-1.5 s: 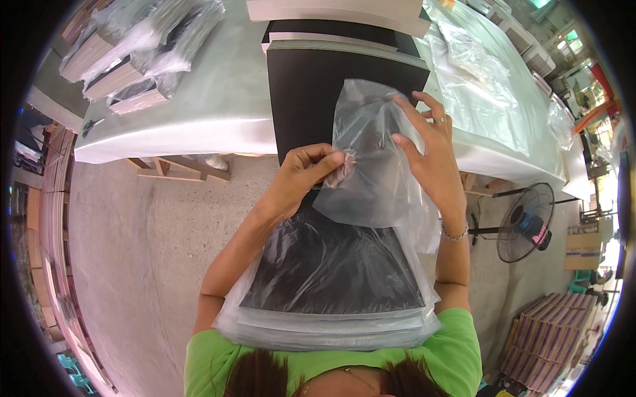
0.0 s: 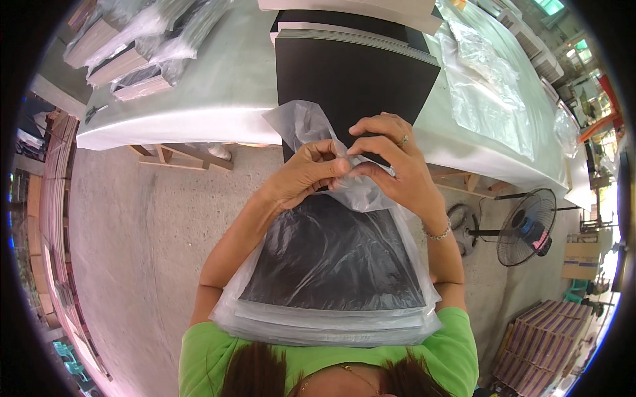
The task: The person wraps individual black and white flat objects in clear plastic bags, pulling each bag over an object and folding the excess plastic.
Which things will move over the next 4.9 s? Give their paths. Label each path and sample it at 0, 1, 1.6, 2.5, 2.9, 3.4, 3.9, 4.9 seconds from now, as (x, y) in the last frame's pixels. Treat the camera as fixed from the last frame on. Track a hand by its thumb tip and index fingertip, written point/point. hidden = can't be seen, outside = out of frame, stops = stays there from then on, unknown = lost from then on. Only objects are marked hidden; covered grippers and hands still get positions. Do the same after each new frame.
clear plastic bag: (333, 159) (330, 175) (341, 164) (357, 183) (397, 195) (362, 172) (353, 101) (345, 158)
black and white flat board: (348, 99) (348, 99) (348, 99) (348, 99) (348, 99) (348, 99) (348, 99) (338, 170)
left hand: (344, 157)/(341, 158) (325, 157)/(325, 159) (282, 138)/(282, 138) (355, 156)/(354, 161) (305, 153)/(333, 159) (273, 126)/(303, 137) (272, 92)/(269, 73) (247, 138)/(273, 125)
right hand: (362, 164)/(364, 152) (339, 169)/(338, 153) (430, 117)/(426, 110) (387, 131)/(379, 140) (483, 168)/(450, 160) (462, 200)/(425, 193) (437, 125)/(443, 116) (454, 159)/(440, 133)

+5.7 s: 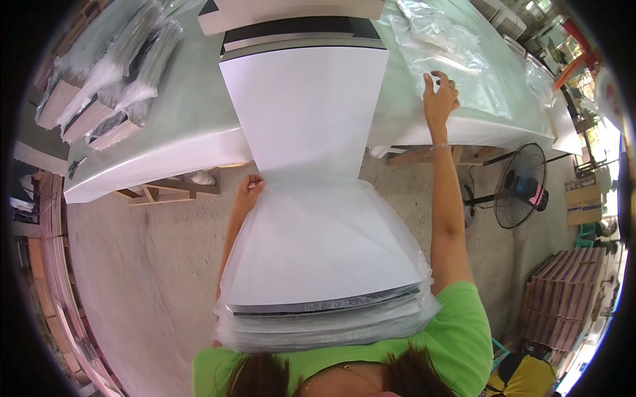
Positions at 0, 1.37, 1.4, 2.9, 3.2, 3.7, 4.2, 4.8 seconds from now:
clear plastic bag: (326, 248) (315, 260) stops
clear plastic bag: (467, 84) (356, 152) (354, 152) (296, 157) (294, 159) (287, 151) (290, 157) (280, 157)
left hand: (263, 182)/(262, 181) (341, 166)/(331, 130) (338, 160)/(327, 130) (318, 150)/(319, 152) (318, 151)/(321, 151) (300, 142)/(318, 148) (299, 147)/(313, 160) (284, 143)/(305, 154)
right hand: (429, 80)/(435, 80) (345, 115)/(337, 98) (344, 114)/(335, 92) (330, 151)/(327, 144) (327, 154)/(323, 149) (326, 155)/(330, 147) (319, 154)/(316, 146) (311, 159)/(311, 148)

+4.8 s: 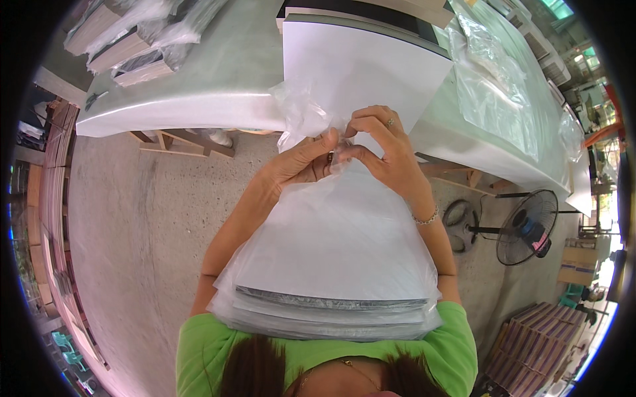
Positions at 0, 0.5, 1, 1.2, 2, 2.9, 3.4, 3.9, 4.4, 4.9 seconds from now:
clear plastic bag: (316, 134) (318, 132) (322, 123) (322, 127) (318, 138) (344, 161) (337, 159) (395, 162) (324, 138) (366, 62)
left hand: (331, 120)/(347, 137) (332, 127)/(346, 149) (324, 127)/(347, 149) (325, 125)/(341, 145) (349, 132)/(353, 124) (277, 89)/(305, 84) (279, 94)/(301, 85) (299, 147)/(321, 148) (223, 91)/(257, 71) (273, 60)/(286, 30)
right hand: (353, 144)/(359, 133) (341, 146)/(349, 136) (344, 149)/(348, 140) (348, 147)/(353, 139) (374, 132)/(373, 130) (420, 157)/(396, 147) (413, 144)/(383, 144) (487, 153)/(466, 127) (432, 179)/(407, 164) (454, 98)/(461, 79)

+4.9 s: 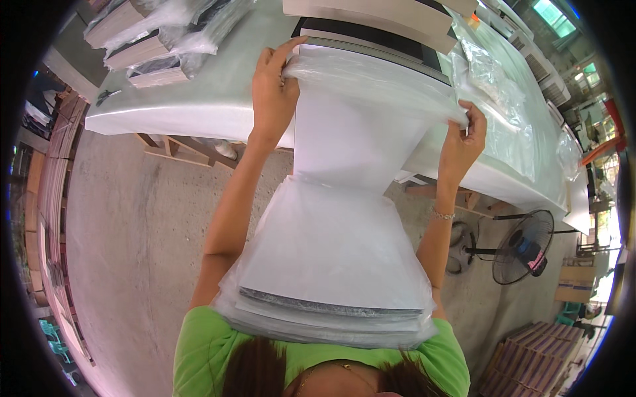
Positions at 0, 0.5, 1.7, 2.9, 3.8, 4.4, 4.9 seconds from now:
clear plastic bag: (373, 87) (368, 93) (331, 251) (337, 255) stops
black and white flat board: (358, 119) (356, 126) (341, 248) stops
clear plastic bag: hidden hidden (504, 134) (442, 150) (362, 163) (324, 150) (320, 150)
left hand: (286, 79)/(300, 52) (274, 81)/(292, 57) (278, 175)/(281, 175) (400, 164)/(400, 132) (362, 145)/(364, 155) (368, 150)/(364, 156) (370, 157)/(366, 156)
right hand: (453, 121)/(459, 104) (469, 122)/(469, 100) (476, 126)/(480, 128) (443, 126)/(432, 126) (406, 147)/(410, 126) (382, 164)/(384, 142) (382, 162)/(382, 150)

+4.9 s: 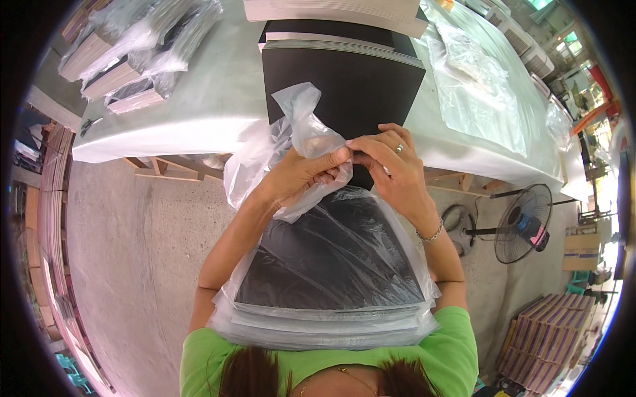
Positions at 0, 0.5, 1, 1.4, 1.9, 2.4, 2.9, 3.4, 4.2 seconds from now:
clear plastic bag: (290, 157) (291, 158) (294, 164) (292, 165) (301, 168) (312, 143) (336, 162) (327, 140) (384, 147)
left hand: (346, 155)/(345, 154) (343, 151)/(345, 160) (336, 157)/(341, 175) (331, 153)/(337, 168) (328, 149)/(350, 157) (321, 131)/(309, 111) (289, 108)/(315, 127) (259, 60)/(290, 60) (274, 154)/(296, 157)
right hand: (361, 158)/(358, 147) (361, 160)/(355, 156) (350, 167)/(350, 165) (349, 165)/(352, 162) (386, 146)/(384, 144) (412, 124)/(410, 119) (430, 133)/(413, 122) (400, 177)/(354, 165) (486, 139)/(457, 103)

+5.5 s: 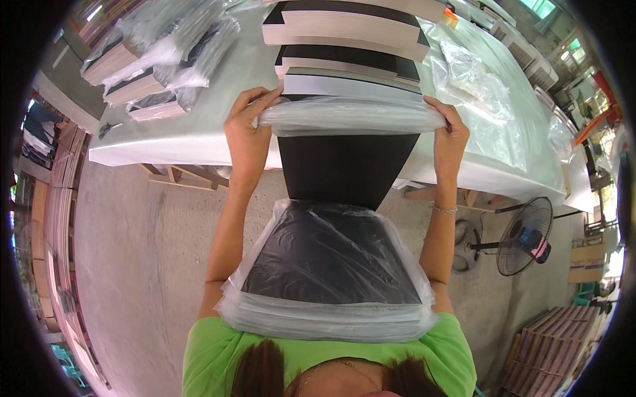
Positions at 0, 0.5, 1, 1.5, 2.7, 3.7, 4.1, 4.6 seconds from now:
clear plastic bag: (350, 115) (344, 191) (331, 258) stops
black and white flat board: (343, 149) (344, 194) (331, 252) stops
clear plastic bag: hidden hidden hidden (488, 130) (372, 172) (369, 180) (352, 185) (336, 177)
left hand: (265, 123)/(280, 86) (255, 176)/(272, 162) (285, 197)/(287, 195) (279, 183)/(281, 182) (361, 177)/(348, 144) (334, 165)/(336, 170) (336, 169)/(338, 177) (332, 163)/(336, 170)
right hand: (437, 128)/(431, 96) (435, 185)/(424, 161) (377, 212)/(378, 207) (454, 119)/(462, 120) (389, 143)/(388, 127) (380, 155)/(377, 139) (339, 185)/(341, 161) (338, 174)/(340, 163)

